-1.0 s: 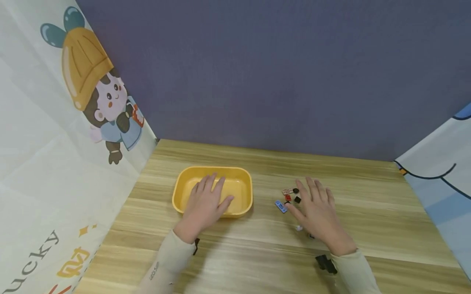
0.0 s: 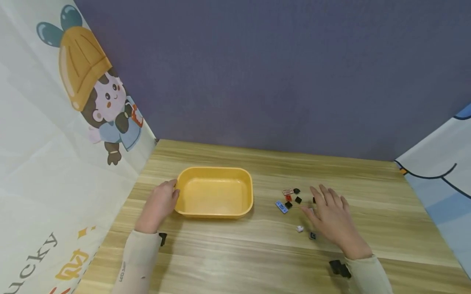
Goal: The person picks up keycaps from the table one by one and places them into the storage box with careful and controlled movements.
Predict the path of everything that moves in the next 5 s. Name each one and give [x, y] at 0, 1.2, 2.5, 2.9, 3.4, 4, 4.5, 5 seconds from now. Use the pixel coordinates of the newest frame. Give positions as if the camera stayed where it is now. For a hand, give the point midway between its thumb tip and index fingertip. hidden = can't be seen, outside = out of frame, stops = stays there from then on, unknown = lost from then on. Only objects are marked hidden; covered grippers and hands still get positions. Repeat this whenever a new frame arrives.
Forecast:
blue keycap: [282, 207] [282, 206] [273, 191] [244, 182] [236, 206] stops
right hand: [310, 199] [291, 215] [281, 199] [253, 189] [243, 188] [273, 190] [317, 195] [323, 201]

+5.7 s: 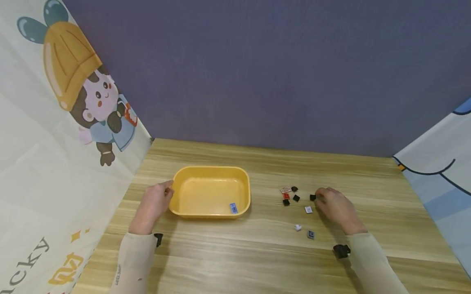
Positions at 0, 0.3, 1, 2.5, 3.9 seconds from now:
black keycap: [313, 198] [309, 195] [266, 176] [188, 190] [188, 190]
right hand: [320, 199] [315, 197] [271, 179] [271, 178] [299, 195]

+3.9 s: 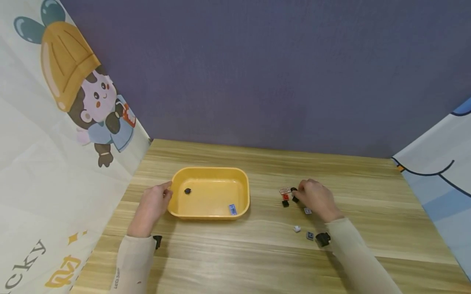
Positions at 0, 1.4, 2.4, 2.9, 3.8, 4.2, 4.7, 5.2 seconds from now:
black keycap: [294, 189] [286, 181] [230, 175] [234, 183] stops
right hand: [299, 196] [291, 186] [233, 180] [242, 177] [294, 189] stops

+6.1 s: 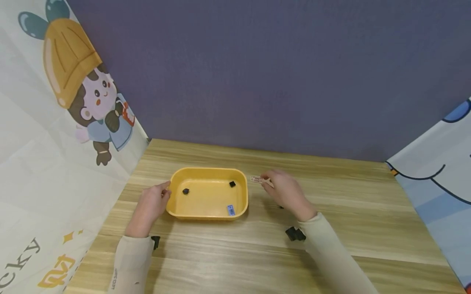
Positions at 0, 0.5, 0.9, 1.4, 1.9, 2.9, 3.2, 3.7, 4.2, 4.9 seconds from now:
translucent pink keycap: [257, 179] [234, 180] [237, 194] stops
white keycap: [305, 212] [305, 212] [305, 212] [305, 212] [305, 212] [305, 212] [305, 212] [303, 208] [286, 195] [244, 184]
right hand: [263, 182] [241, 184] [242, 182] [263, 185] [298, 198] [309, 215] [309, 215] [308, 212] [290, 199] [249, 186]

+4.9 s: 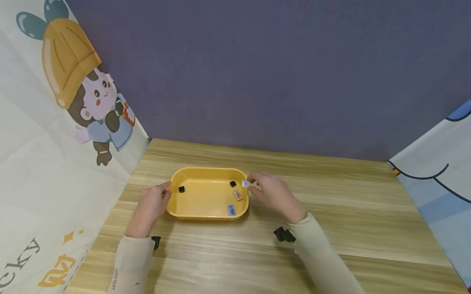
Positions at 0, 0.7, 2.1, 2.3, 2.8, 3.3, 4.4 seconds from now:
white keycap: [245, 184] [237, 213] stops
black keycap: [294, 200] [294, 200] [294, 200] [294, 200] [293, 200] [293, 200] [266, 178]
right hand: [250, 186] [247, 189] [300, 201] [300, 204] [299, 205] [299, 205] [270, 181]

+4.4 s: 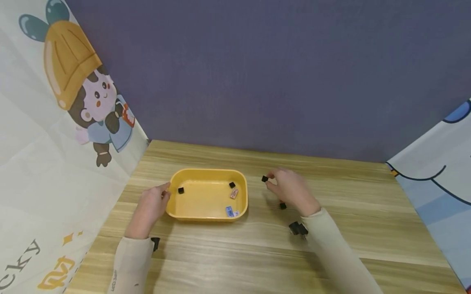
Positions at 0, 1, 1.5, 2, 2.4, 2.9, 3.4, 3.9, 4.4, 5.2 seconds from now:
black keycap: [265, 179] [227, 201] stops
red keycap: [283, 199] [283, 199] [283, 199] [283, 199] [283, 199] [283, 200] [282, 198] [268, 187] [234, 181] [215, 208]
right hand: [269, 182] [232, 179] [265, 186] [288, 198] [288, 201] [288, 202] [287, 201] [272, 191] [238, 184] [216, 185]

